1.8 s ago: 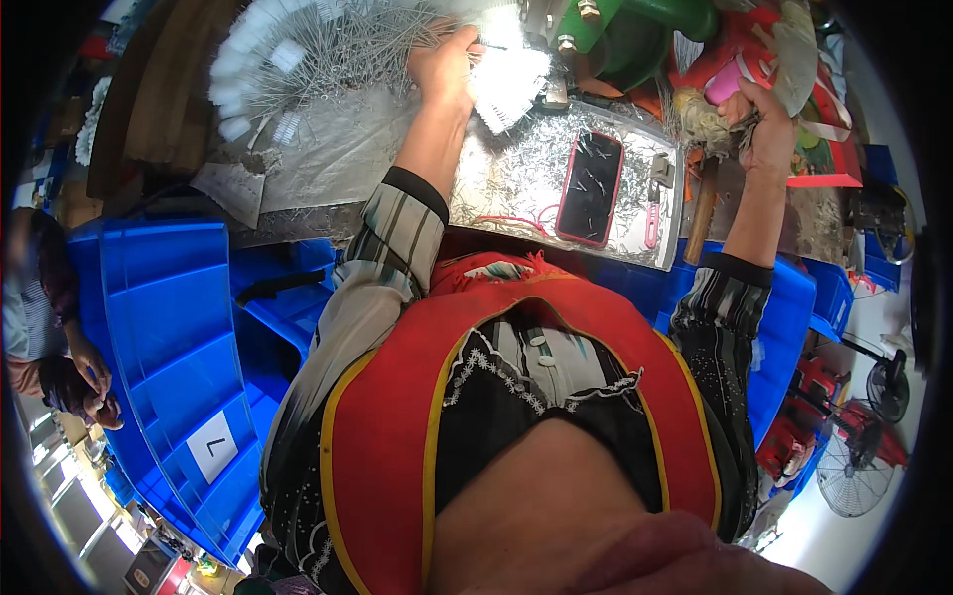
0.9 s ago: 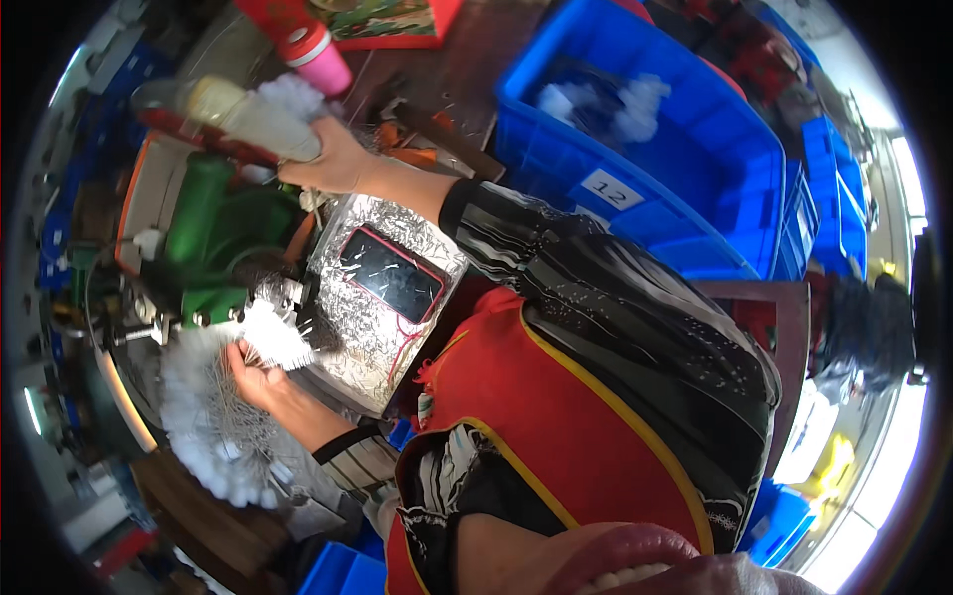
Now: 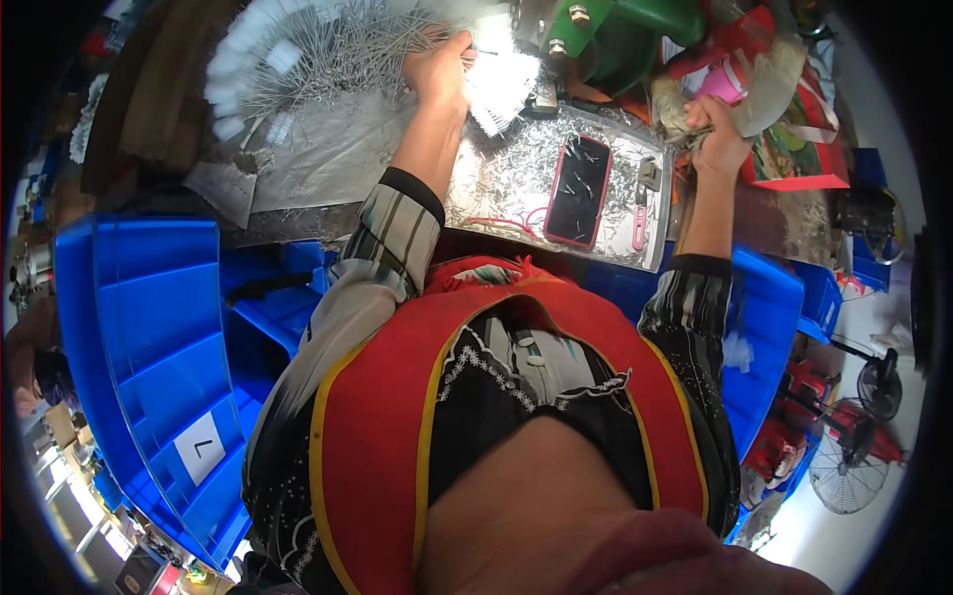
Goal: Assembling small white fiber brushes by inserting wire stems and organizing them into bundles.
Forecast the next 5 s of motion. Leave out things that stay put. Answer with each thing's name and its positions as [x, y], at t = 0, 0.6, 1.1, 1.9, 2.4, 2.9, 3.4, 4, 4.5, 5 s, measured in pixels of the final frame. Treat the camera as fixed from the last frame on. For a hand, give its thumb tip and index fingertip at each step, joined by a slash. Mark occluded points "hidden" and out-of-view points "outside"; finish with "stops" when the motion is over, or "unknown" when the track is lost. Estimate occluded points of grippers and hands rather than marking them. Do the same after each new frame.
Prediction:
cloth-wrapped red press handwheel: [730, 77] [734, 78] [732, 79] [734, 76] [731, 72] [733, 78] [729, 77] [716, 56] [717, 58] [733, 72]
left hand: [466, 34]/[450, 29] [476, 31]/[464, 28] [460, 33]/[457, 28] [457, 42]/[446, 31] [456, 40]/[445, 30] [477, 51]/[468, 31] [482, 47]/[467, 28] [472, 42]/[456, 28] [455, 51]/[445, 41] [468, 40]/[444, 24]
right hand: [707, 96]/[708, 112] [715, 98]/[713, 113] [734, 83]/[735, 105] [736, 83]/[730, 94] [731, 85]/[725, 94] [717, 95]/[716, 110] [727, 105]/[718, 101] [717, 100]/[709, 88] [720, 88]/[711, 79] [728, 86]/[728, 108]

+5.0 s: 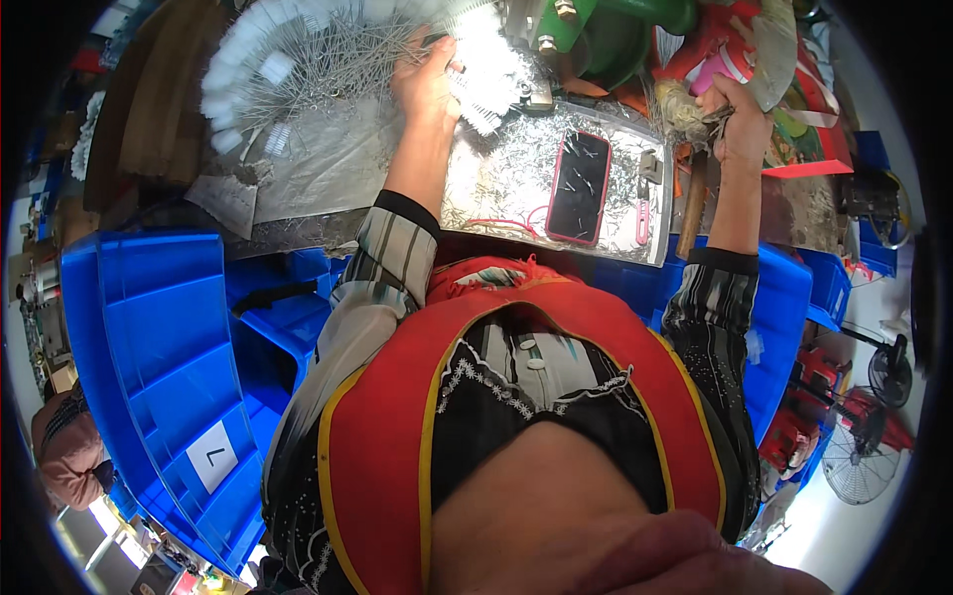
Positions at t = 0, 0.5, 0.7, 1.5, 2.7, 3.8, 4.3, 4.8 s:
bunch of white wire-stem brushes: [482, 71] [485, 70] [476, 66] [480, 57] [492, 62] [480, 57] [465, 44] [465, 40]
left hand: [457, 44]/[433, 29] [457, 39]/[431, 26] [446, 31]/[426, 24] [444, 27]/[440, 30] [462, 28]/[458, 26] [443, 32]/[437, 30] [426, 19]/[427, 23] [428, 9]/[432, 15]
right hand: [723, 75]/[724, 97] [726, 76]/[721, 82] [703, 83]/[703, 99] [714, 77]/[714, 91] [737, 61]/[736, 78] [745, 59]/[742, 71] [733, 69]/[734, 87] [736, 61]/[737, 78]

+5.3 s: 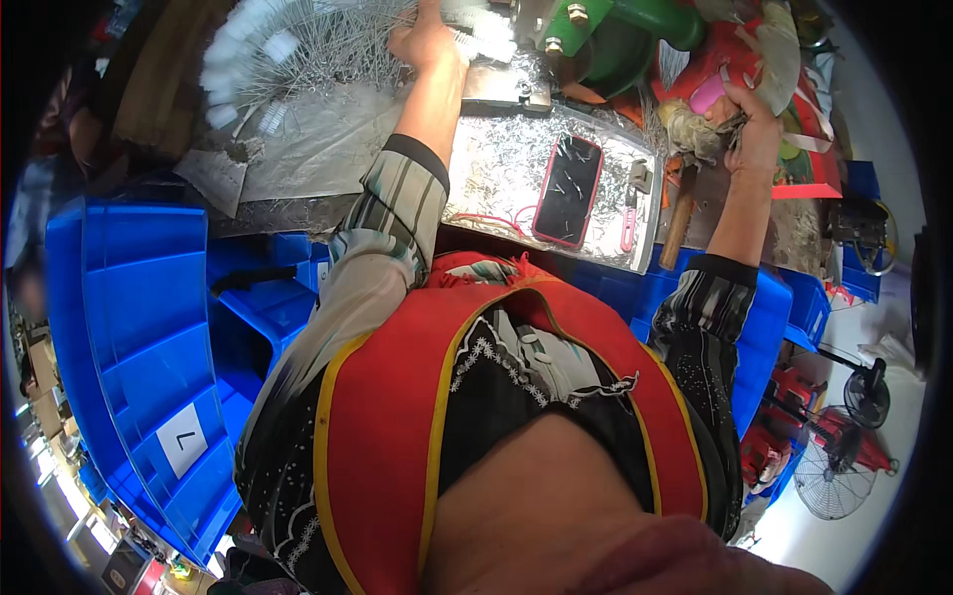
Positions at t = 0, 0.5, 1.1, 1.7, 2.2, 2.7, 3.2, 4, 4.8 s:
cloth-wrapped red press handwheel: [730, 85] [730, 85] [725, 81] [736, 82] [732, 83] [731, 78] [722, 59] stops
bunch of white wire-stem brushes: [476, 27] [480, 24] [483, 22] [482, 17] [486, 24] [483, 25] [453, 5] [422, 5] [658, 171]
left hand: outside outside outside [460, 10]/[461, 12] [474, 12]/[477, 11] [470, 13]/[465, 12] [473, 24]/[459, 26] [373, 74]/[375, 46] [379, 69]/[370, 37]
right hand: [731, 85]/[731, 104] [736, 82]/[736, 101] [696, 103]/[694, 111] [723, 98]/[724, 105] [732, 85]/[732, 104] [736, 78]/[734, 93] [682, 113]/[677, 113] outside/[399, 5] [613, 210]/[603, 201]

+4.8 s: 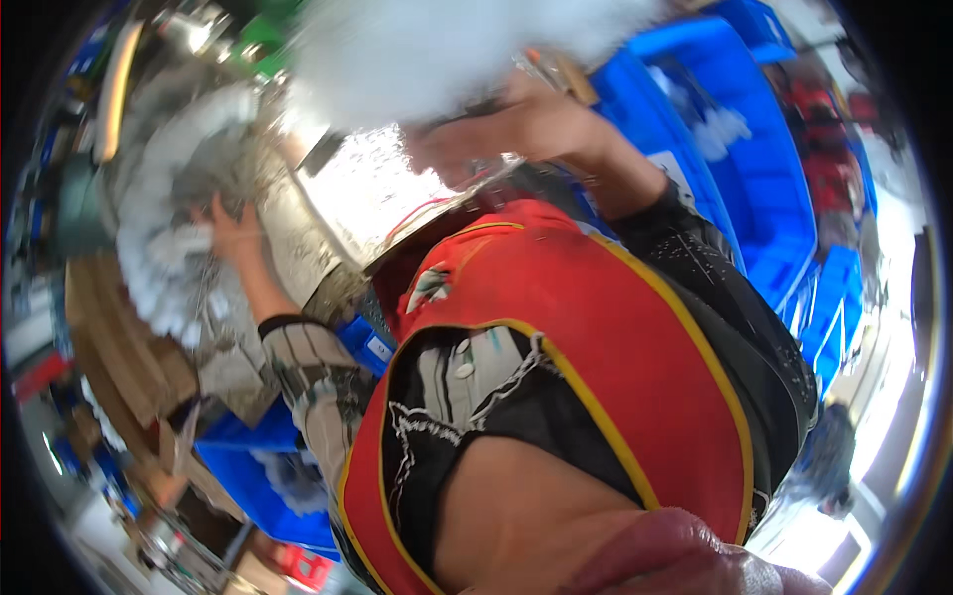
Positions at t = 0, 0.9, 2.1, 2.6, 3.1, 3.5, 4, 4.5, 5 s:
bunch of white wire-stem brushes: [454, 59] [688, 95] stops
left hand: [248, 201]/[218, 192] [241, 204]/[216, 204] [275, 240]/[259, 235] [278, 237]/[271, 230] [277, 233]/[269, 229] [276, 231]/[271, 228] [279, 237]/[274, 234] [284, 223]/[281, 223] [269, 251]/[264, 245]
right hand: [436, 147]/[425, 148] [713, 107]/[720, 107] [476, 125]/[481, 127] [320, 175]/[334, 170] [264, 198]/[276, 162] [264, 192]/[276, 176] [259, 192]/[265, 194] [260, 184]/[267, 192] [257, 190]/[264, 203]

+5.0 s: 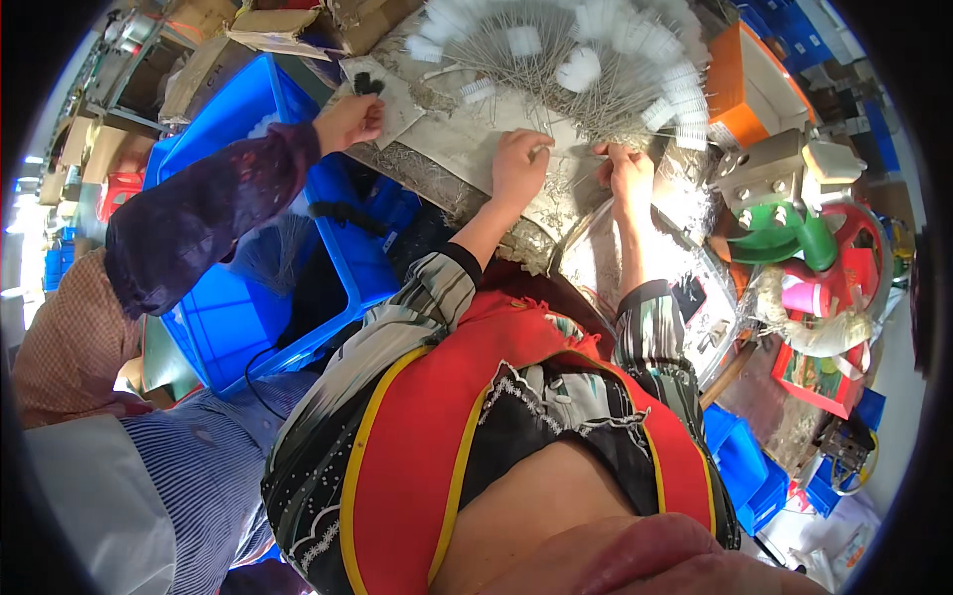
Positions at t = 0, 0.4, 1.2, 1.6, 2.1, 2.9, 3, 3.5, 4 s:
fan-shaped bunch of white wire-stem brushes: [573, 52] [573, 52] [582, 55] [586, 44] [581, 35] [576, 42] [570, 40] [572, 42] [537, 38]
left hand: [544, 152]/[550, 146] [561, 89]/[541, 69] [628, 109]/[618, 72] [608, 80]/[602, 61] [616, 63]/[612, 50] [612, 82]/[605, 61] [608, 99]/[606, 78] [604, 95]/[595, 75] [594, 79]/[552, 39]
right hand: [611, 145]/[597, 150] [624, 129]/[615, 127] [632, 104]/[626, 110] [617, 102]/[611, 96] [624, 116]/[618, 106] [609, 111]/[608, 114] [608, 111]/[607, 113] [597, 133]/[600, 121] [616, 103]/[612, 85]

